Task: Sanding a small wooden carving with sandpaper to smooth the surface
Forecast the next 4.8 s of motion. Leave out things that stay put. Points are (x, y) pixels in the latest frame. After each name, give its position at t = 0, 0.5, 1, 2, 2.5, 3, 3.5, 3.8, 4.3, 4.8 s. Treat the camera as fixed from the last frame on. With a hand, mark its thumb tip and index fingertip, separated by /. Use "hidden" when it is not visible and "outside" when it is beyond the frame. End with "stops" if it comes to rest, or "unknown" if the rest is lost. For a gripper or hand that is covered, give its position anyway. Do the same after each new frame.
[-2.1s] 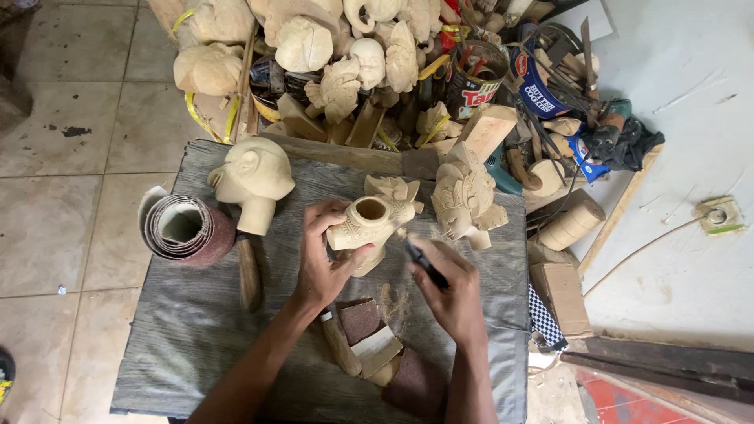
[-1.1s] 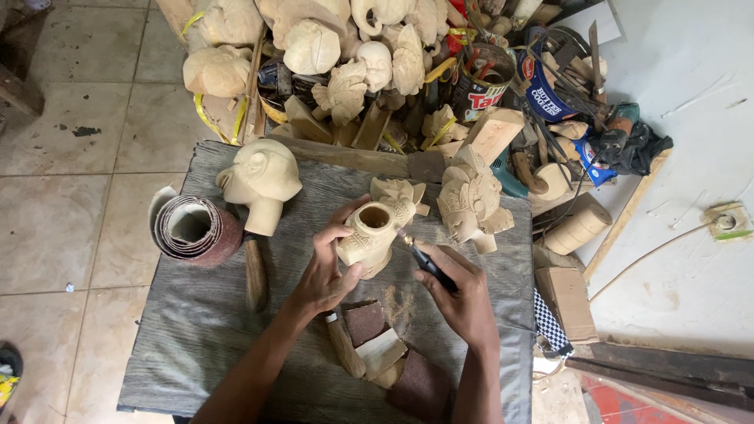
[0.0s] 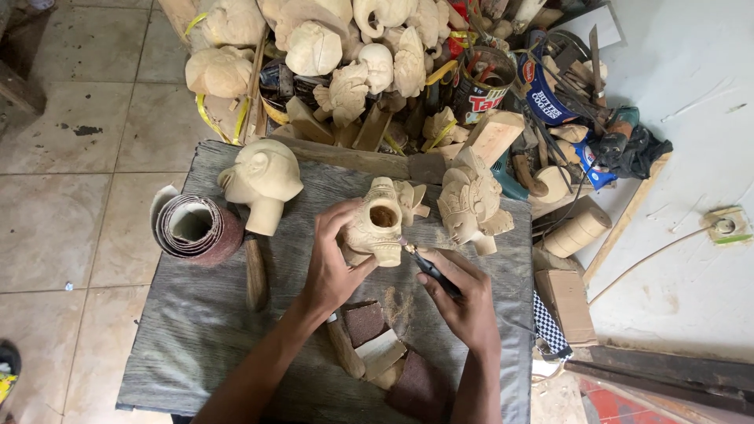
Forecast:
carved wooden puppet torso: (377, 227) (376, 229) (369, 232) (382, 237) (380, 229) (379, 221) (379, 210) stops
black rotary sanding tool: (435, 273) (434, 273) (445, 265) (450, 252) (456, 251) (457, 255) (440, 254) (432, 250) (424, 246) (423, 244)
left hand: (383, 253)/(350, 210) (389, 261)/(366, 203) (383, 269)/(360, 190) (385, 271)/(388, 198) (384, 264)/(387, 185) (382, 258)/(379, 177) (401, 236)/(358, 184) (390, 234)/(363, 188) (399, 230)/(364, 190) (399, 229)/(364, 195)
right hand: (420, 277)/(418, 249) (419, 277)/(417, 250) (430, 273)/(434, 247) (438, 259)/(432, 245) (443, 257)/(439, 242) (446, 260)/(455, 236) (446, 266)/(446, 238) (437, 262)/(433, 228) (421, 259)/(424, 227) (423, 257)/(427, 225)

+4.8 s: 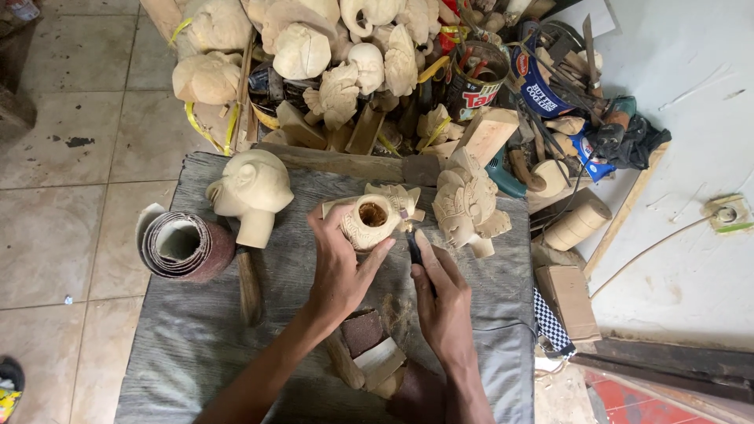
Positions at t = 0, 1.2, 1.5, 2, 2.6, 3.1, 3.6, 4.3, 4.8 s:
carved wooden puppet torso: (368, 221) (369, 215) (376, 215) (377, 218) (379, 221) (380, 219) (383, 231) stops
black rotary sanding tool: (416, 253) (409, 262) (411, 261) (415, 259) (425, 253) (426, 258) (437, 254) (439, 252) (434, 259)
left hand: (390, 239)/(352, 206) (381, 244)/(344, 194) (390, 252)/(350, 193) (384, 256)/(354, 193) (385, 257)/(356, 194) (388, 256)/(356, 200) (393, 264)/(366, 208) (386, 267)/(360, 210) (386, 266)/(358, 208)
right hand: (415, 267)/(419, 233) (406, 270)/(400, 243) (409, 269)/(404, 243) (415, 268)/(401, 245) (423, 266)/(411, 247) (418, 274)/(405, 251) (429, 267)/(420, 244) (431, 267)/(423, 245) (425, 273)/(415, 251)

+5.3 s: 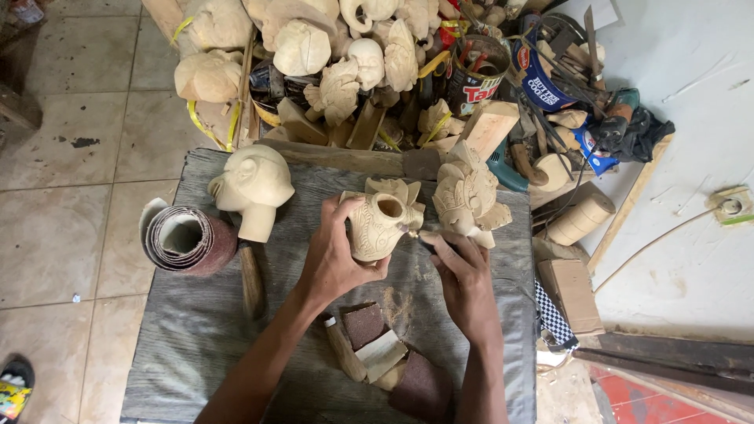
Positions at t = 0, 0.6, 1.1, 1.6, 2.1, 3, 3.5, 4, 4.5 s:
carved wooden puppet torso: (379, 225) (377, 219) (377, 217) (374, 216) (366, 215) (370, 217) (373, 216) stops
black rotary sanding tool: (443, 244) (429, 250) (426, 256) (425, 253) (417, 251) (420, 249) (423, 250) (452, 253) (435, 238)
left hand: (383, 260)/(359, 199) (378, 255)/(351, 196) (381, 251)/(352, 190) (383, 251)/(348, 185) (376, 247)/(334, 179) (386, 260)/(343, 185) (390, 254)/(347, 185) (387, 258)/(345, 186) (389, 246)/(364, 172)
right hand: (434, 256)/(423, 235) (424, 264)/(411, 241) (420, 269)/(403, 247) (419, 266)/(403, 243) (405, 263)/(393, 240) (412, 261)/(397, 240) (414, 258)/(403, 237) (446, 265)/(435, 242) (430, 252)/(422, 230)

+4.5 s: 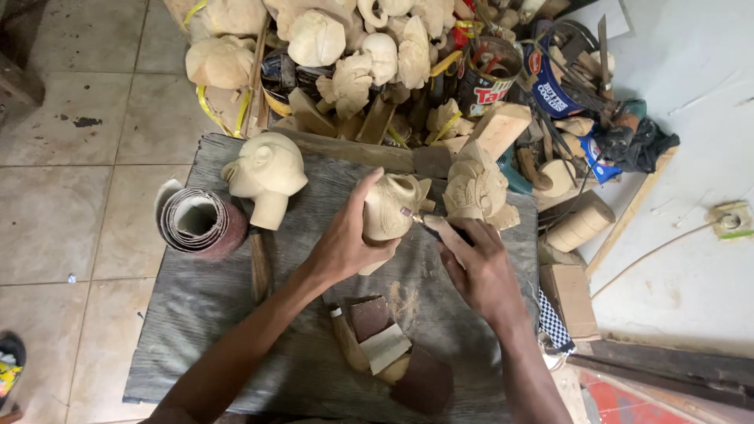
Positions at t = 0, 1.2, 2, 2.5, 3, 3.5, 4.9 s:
carved wooden puppet torso: (390, 208) (388, 204) (390, 208) (392, 207) (393, 209) (394, 208) (405, 219)
left hand: (400, 238)/(380, 164) (389, 241)/(376, 173) (389, 246)/(378, 176) (391, 249)/(383, 181) (392, 252)/(386, 182) (391, 251)/(387, 181) (409, 254)/(402, 188)
right hand: (441, 247)/(434, 224) (428, 249)/(414, 232) (430, 251)/(419, 234) (431, 243)/(417, 227) (434, 243)/(421, 228) (441, 253)/(427, 243) (469, 266)/(429, 232)

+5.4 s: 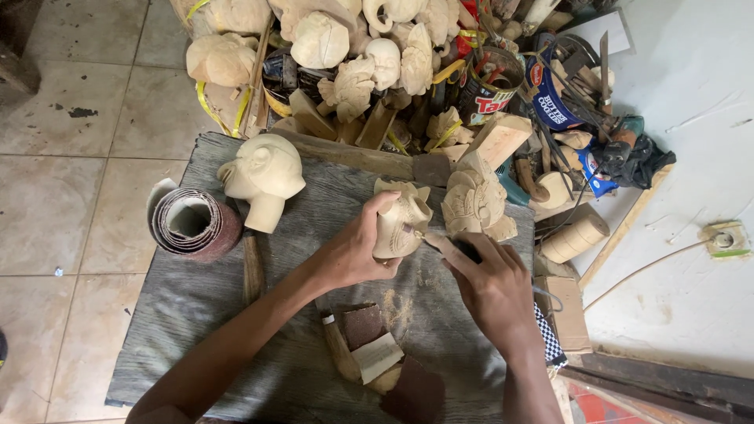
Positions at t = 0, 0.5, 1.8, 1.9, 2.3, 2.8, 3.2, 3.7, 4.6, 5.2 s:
black rotary sanding tool: (456, 247) (454, 249) (453, 263) (451, 271) (451, 264) (448, 263) (450, 252) (454, 253) (453, 258) (448, 252)
left hand: (398, 261)/(393, 195) (396, 260)/(389, 191) (407, 263)/(406, 204) (405, 259)/(409, 204) (406, 264)/(407, 204) (402, 262)/(398, 200) (395, 265)/(387, 201) (391, 268)/(377, 206) (399, 270)/(398, 224) (387, 269)/(374, 201)
right hand: (450, 261)/(429, 230) (447, 262)/(430, 233) (450, 279)/(426, 248) (470, 293)/(425, 260) (452, 280)/(423, 250) (450, 287)/(417, 251) (440, 260)/(431, 238) (440, 263)/(435, 240) (448, 270)/(447, 243) (438, 262)/(436, 238)

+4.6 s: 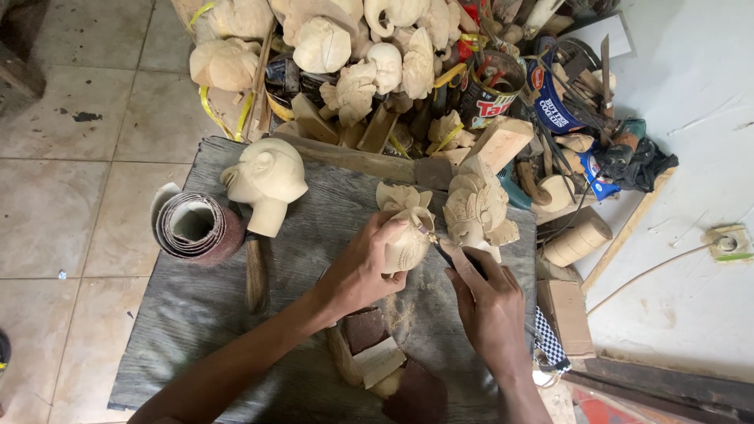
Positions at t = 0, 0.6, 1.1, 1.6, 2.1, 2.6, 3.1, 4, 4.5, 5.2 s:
carved wooden puppet torso: (406, 241) (392, 234) stops
left hand: (401, 273)/(401, 227) (390, 271)/(377, 204) (384, 270)/(376, 200) (385, 272)/(378, 201) (390, 272)/(380, 204) (388, 271)/(379, 205) (383, 271)/(379, 195) (388, 269)/(382, 201) (387, 269)/(381, 202) (396, 269)/(383, 205)
right hand: (450, 273)/(450, 246) (440, 265)/(438, 241) (441, 262)/(431, 239) (442, 262)/(435, 236) (441, 265)/(441, 245) (443, 264)/(441, 239) (446, 263)/(440, 235) (447, 274)/(447, 249) (446, 275)/(444, 247) (443, 276)/(437, 246)

